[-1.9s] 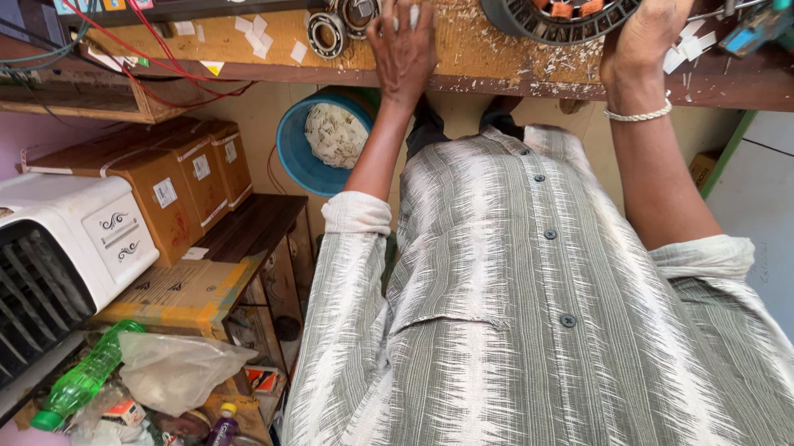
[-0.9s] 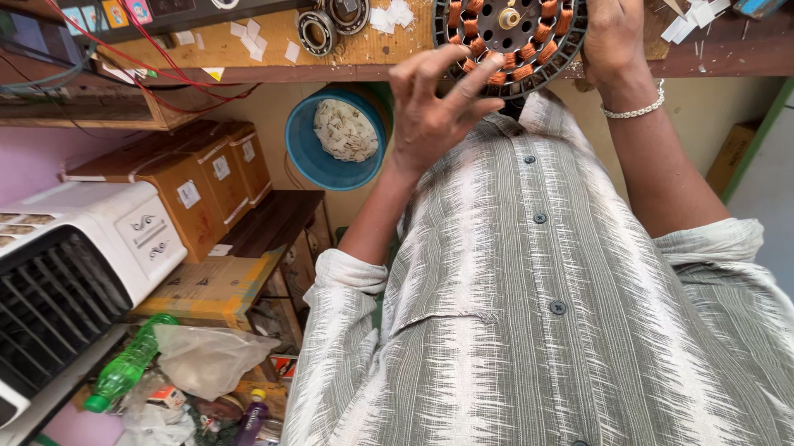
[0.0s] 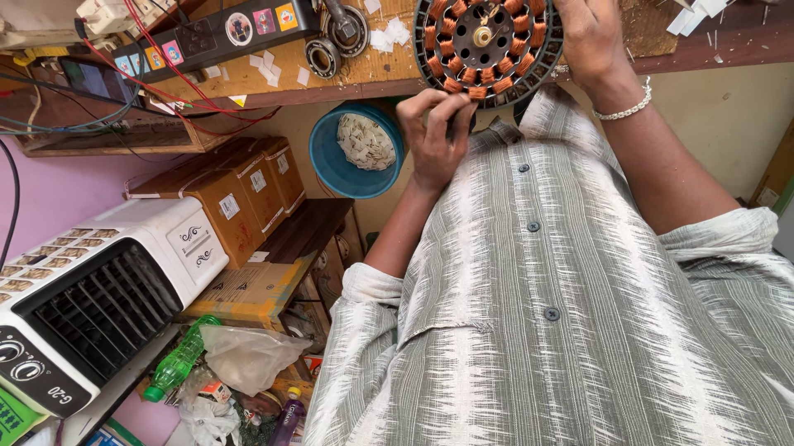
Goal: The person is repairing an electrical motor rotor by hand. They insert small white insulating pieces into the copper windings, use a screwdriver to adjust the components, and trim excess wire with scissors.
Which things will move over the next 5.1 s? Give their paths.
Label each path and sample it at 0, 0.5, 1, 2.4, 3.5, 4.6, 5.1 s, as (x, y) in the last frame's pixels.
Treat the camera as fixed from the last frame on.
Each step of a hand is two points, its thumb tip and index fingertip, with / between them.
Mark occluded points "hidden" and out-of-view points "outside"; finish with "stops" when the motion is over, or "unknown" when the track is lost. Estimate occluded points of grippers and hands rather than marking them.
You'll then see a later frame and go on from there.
round black motor stator with copper windings: (485, 37) (481, 39) (484, 32) (497, 24) (499, 16) (504, 25) (498, 21)
left hand: (474, 103)/(464, 95) (466, 102)/(466, 88) (460, 99)/(480, 94) (556, 17)/outside (549, 5)/outside (546, 12)/outside (552, 11)/outside
right hand: outside/(555, 13) outside outside outside (563, 5)/outside (568, 4)/outside outside

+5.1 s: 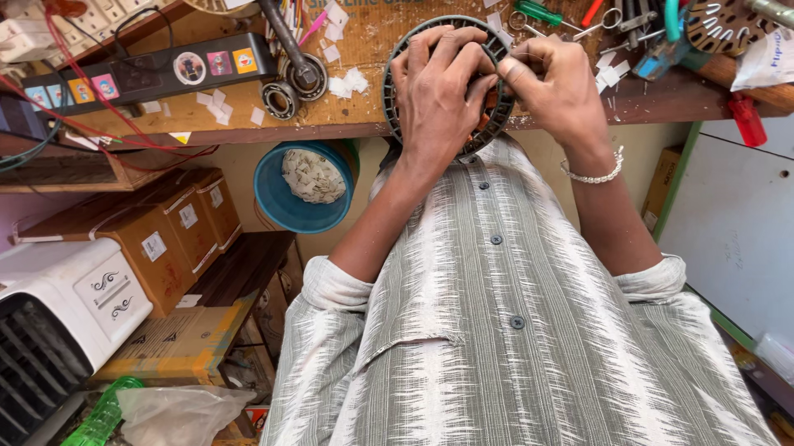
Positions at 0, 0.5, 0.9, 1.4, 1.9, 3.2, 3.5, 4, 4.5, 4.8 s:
left hand: (493, 79)/(485, 63) (493, 81)/(471, 5) (492, 83)/(465, 2) (489, 79)/(484, 50) stops
right hand: (507, 59)/(508, 65) (518, 56)/(508, 58) (495, 74)/(501, 65) (501, 65)/(507, 67) (509, 60)/(507, 66) (513, 59)/(510, 57) (499, 55)/(509, 55) (505, 59)/(501, 57) (505, 49)/(511, 53) (528, 32)/(522, 27)

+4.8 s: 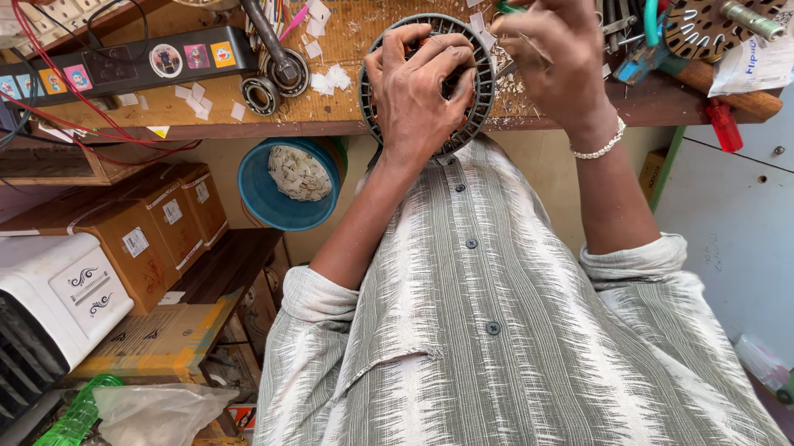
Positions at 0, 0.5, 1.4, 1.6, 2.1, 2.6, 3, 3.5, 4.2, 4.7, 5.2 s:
right hand: (511, 35)/(504, 29) (480, 67)/(491, 59) (476, 73)/(488, 59) (484, 71)/(494, 64) (496, 51)/(499, 36) (477, 71)/(492, 65) (500, 42)/(494, 44) (476, 75)/(489, 65) (493, 61)/(494, 56) (483, 68)/(490, 65) (488, 69)/(492, 63)

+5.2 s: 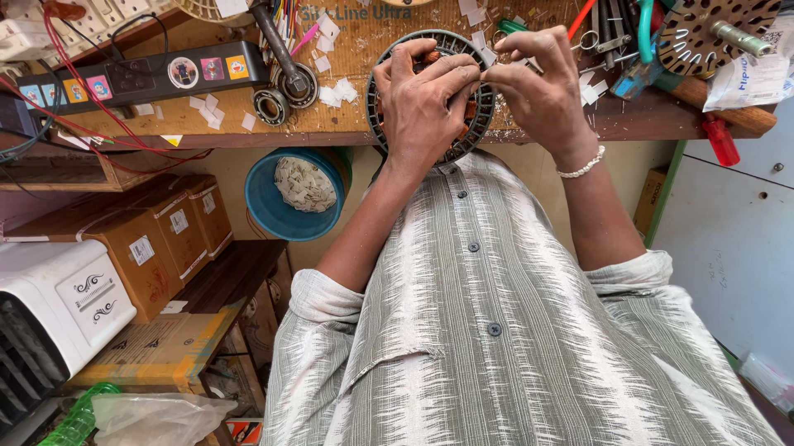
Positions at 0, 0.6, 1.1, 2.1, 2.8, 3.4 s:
right hand: (490, 78)/(494, 72) (505, 57)/(495, 72) (482, 81)/(493, 73) (491, 78)/(498, 80) (491, 83)/(501, 75) (491, 77)/(500, 61)

